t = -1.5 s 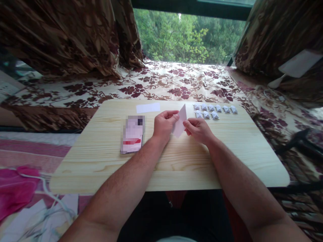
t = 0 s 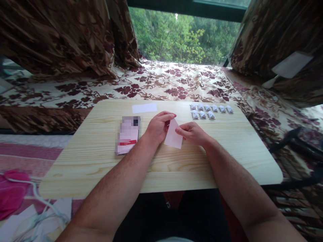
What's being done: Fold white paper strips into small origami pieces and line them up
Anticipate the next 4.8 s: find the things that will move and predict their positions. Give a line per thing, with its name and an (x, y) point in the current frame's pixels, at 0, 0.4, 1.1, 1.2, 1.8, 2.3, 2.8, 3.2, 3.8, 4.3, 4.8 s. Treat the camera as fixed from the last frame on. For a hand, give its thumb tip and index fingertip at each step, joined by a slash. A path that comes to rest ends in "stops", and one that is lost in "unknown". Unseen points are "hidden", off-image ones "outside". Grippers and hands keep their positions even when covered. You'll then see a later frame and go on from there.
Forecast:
partly folded white paper strip: (174, 135) (173, 135) (180, 131) (180, 131) (177, 131) (177, 131) (177, 130) (182, 124) (181, 128) stops
left hand: (177, 117)/(174, 117) (172, 112)/(172, 113) (184, 124)/(183, 118) (184, 125)/(183, 117) (180, 123)/(181, 119) (179, 123)/(181, 119) (182, 120)/(179, 116) stops
right hand: (176, 129)/(186, 137) (176, 129)/(185, 138) (184, 119)/(185, 121) (184, 120)/(185, 120) (185, 123)/(183, 120) (187, 125)/(183, 123) (186, 123)/(183, 118) (185, 117)/(187, 120) (183, 121)/(183, 120) stops

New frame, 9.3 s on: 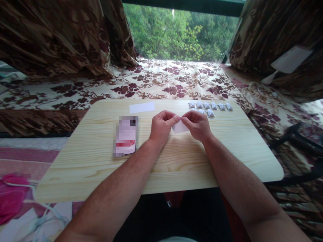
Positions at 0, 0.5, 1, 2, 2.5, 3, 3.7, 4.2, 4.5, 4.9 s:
left hand: (181, 117)/(176, 119) (180, 117)/(172, 119) (180, 117)/(175, 117) (182, 118)/(175, 123) (183, 116)/(177, 123) (182, 116)/(175, 125) (179, 118)/(174, 124) (178, 117)/(175, 123) (178, 118)/(176, 122) (180, 122)/(178, 127)

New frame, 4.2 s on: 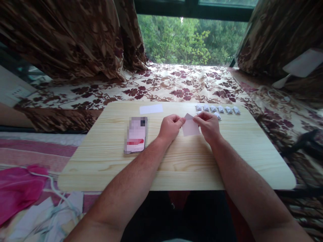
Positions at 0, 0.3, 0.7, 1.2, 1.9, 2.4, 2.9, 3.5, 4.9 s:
partly folded white paper strip: (190, 126) (188, 128) (189, 132) (190, 133) (191, 135) (190, 135) (190, 127) (188, 130) (187, 117)
left hand: (186, 118)/(183, 124) (185, 119)/(184, 124) (188, 123)/(185, 128) (188, 124)/(185, 129) (189, 124)/(186, 130) (188, 124)/(185, 129) (184, 120)/(182, 125) (187, 119)/(185, 123) (183, 116)/(181, 119)
right hand: (194, 118)/(196, 121) (191, 119)/(191, 121) (190, 119)/(191, 123) (189, 119)/(191, 126) (190, 120)/(194, 127) (190, 120)/(195, 128) (192, 116)/(195, 126) (188, 121)/(194, 129) (198, 111)/(193, 117)

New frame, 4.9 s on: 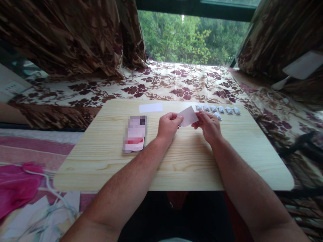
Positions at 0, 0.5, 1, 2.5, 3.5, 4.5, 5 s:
left hand: (184, 116)/(182, 119) (186, 117)/(183, 118) (183, 117)/(184, 117) (191, 121)/(187, 121) stops
right hand: (199, 111)/(194, 117) (194, 116)/(192, 115) (193, 120)/(188, 116) (190, 118)/(193, 122) unknown

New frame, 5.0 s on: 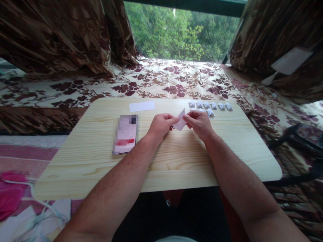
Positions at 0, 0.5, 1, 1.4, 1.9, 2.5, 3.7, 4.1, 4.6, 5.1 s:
left hand: (182, 118)/(177, 122) (181, 119)/(176, 124) (180, 120)/(175, 125) (176, 110)/(175, 121) (182, 122)/(178, 124) (182, 117)/(177, 123) (183, 123)/(178, 128) stops
right hand: (182, 116)/(186, 121) (183, 115)/(187, 121) (185, 114)/(188, 119) (186, 112)/(189, 118) (187, 112)/(189, 117) (185, 113)/(187, 118) (188, 110)/(187, 115) (187, 111)/(185, 118) (185, 113)/(184, 118) (182, 118)/(185, 121)

